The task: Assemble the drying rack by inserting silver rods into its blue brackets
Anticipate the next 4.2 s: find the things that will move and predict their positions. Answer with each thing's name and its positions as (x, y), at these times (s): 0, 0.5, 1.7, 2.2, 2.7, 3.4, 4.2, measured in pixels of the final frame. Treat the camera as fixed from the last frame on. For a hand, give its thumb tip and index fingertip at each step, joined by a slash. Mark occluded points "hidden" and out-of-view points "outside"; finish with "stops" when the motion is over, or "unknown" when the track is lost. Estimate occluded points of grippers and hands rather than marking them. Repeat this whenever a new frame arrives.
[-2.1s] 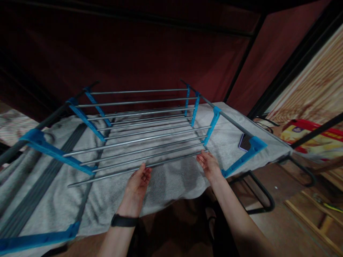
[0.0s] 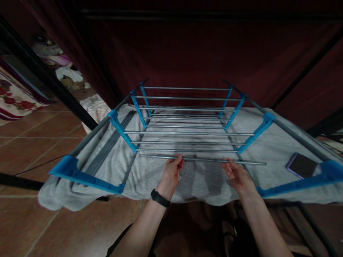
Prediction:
silver metal rod: (197, 159) (203, 158) (216, 160) (214, 161) (212, 162) (208, 162) (199, 163)
left hand: (182, 156)/(180, 157) (160, 147)/(161, 151) (164, 157)/(166, 150) (167, 159)/(171, 158) (175, 162)/(178, 163) (178, 163)/(181, 163) (180, 166)/(182, 164)
right hand: (228, 161)/(231, 161) (239, 163)/(241, 160) (241, 164)/(241, 161) (238, 163)/(239, 161) (236, 163)/(238, 161) (233, 162)/(235, 161) (229, 161)/(231, 162)

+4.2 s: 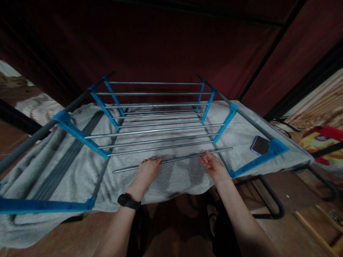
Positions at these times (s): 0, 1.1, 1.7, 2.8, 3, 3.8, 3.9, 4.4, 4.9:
silver metal rod: (178, 158) (175, 158) (173, 158) (170, 155) (167, 157) (157, 158) (157, 158) (169, 158) (166, 160)
left hand: (159, 165)/(162, 163) (148, 165)/(154, 162) (153, 163)/(157, 162) (115, 158)/(101, 156) (111, 161)/(96, 160) (130, 163)/(126, 161) (135, 161)/(131, 160) (151, 163)/(151, 160) (156, 161)/(154, 159)
right hand: (205, 152)/(207, 153) (219, 151)/(216, 150) (212, 152)/(209, 151) (219, 152)/(215, 149) (217, 152)/(213, 150) (198, 152)/(198, 150) (197, 151)/(198, 150) (189, 152)/(191, 153) (187, 155)/(191, 157)

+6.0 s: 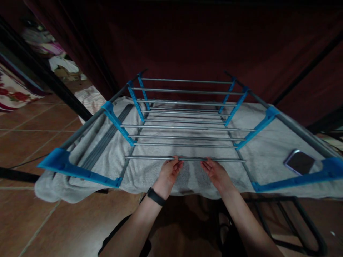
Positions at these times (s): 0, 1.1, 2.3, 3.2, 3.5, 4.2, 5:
silver metal rod: (185, 159) (180, 156) (182, 156) (190, 152) (190, 153) (186, 155) (188, 158)
left hand: (178, 159)/(176, 158) (168, 155)/(169, 154) (171, 156)/(171, 154) (144, 148)/(146, 145) (143, 147)/(143, 145) (173, 155)/(172, 153) (187, 158)/(186, 157)
right hand: (208, 160)/(210, 160) (218, 155)/(218, 155) (213, 155)/(214, 156) (225, 154)/(226, 153) (224, 154)/(225, 153) (216, 156)/(220, 156) (209, 159)/(210, 159)

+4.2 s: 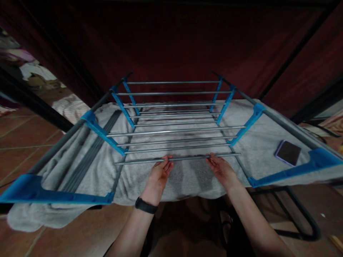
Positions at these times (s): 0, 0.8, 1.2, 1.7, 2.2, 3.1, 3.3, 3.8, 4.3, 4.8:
silver metal rod: (181, 158) (183, 161) (188, 159) (187, 156) (189, 156) (181, 156) (182, 156) (182, 156) (180, 155) (179, 155)
left hand: (167, 160)/(166, 158) (182, 162)/(181, 161) (175, 160)/(174, 160) (162, 156)/(160, 156) (153, 157)/(151, 157) (135, 156)/(134, 155) stops
right hand: (211, 156)/(214, 156) (204, 160)/(205, 160) (209, 158)/(211, 159) (219, 155)/(219, 154) (230, 155)/(229, 153) (236, 153)/(232, 151) (240, 152)/(237, 151) (242, 153)/(238, 152) (236, 153)/(237, 152) (234, 153)/(237, 153)

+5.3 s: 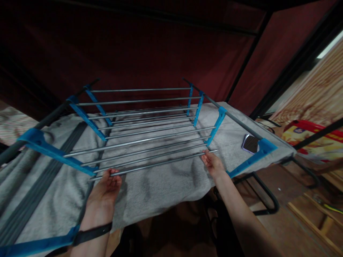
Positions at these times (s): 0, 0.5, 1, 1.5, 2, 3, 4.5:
silver metal rod: (163, 163) (170, 161) (170, 164) (170, 166) stops
left hand: (111, 172)/(111, 172) (120, 170)/(120, 169) (146, 170)/(145, 167) (160, 171)/(158, 169) (164, 172)/(164, 171) (166, 172)/(166, 172) (171, 173)/(172, 173)
right hand: (205, 153)/(209, 152) (197, 155)/(201, 155) (191, 158)/(194, 158) (185, 161)/(188, 161) (184, 163)/(187, 162) stops

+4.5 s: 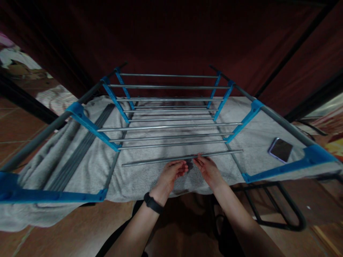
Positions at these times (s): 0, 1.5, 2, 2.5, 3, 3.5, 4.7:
left hand: (185, 163)/(186, 163) (179, 164)/(183, 160) stops

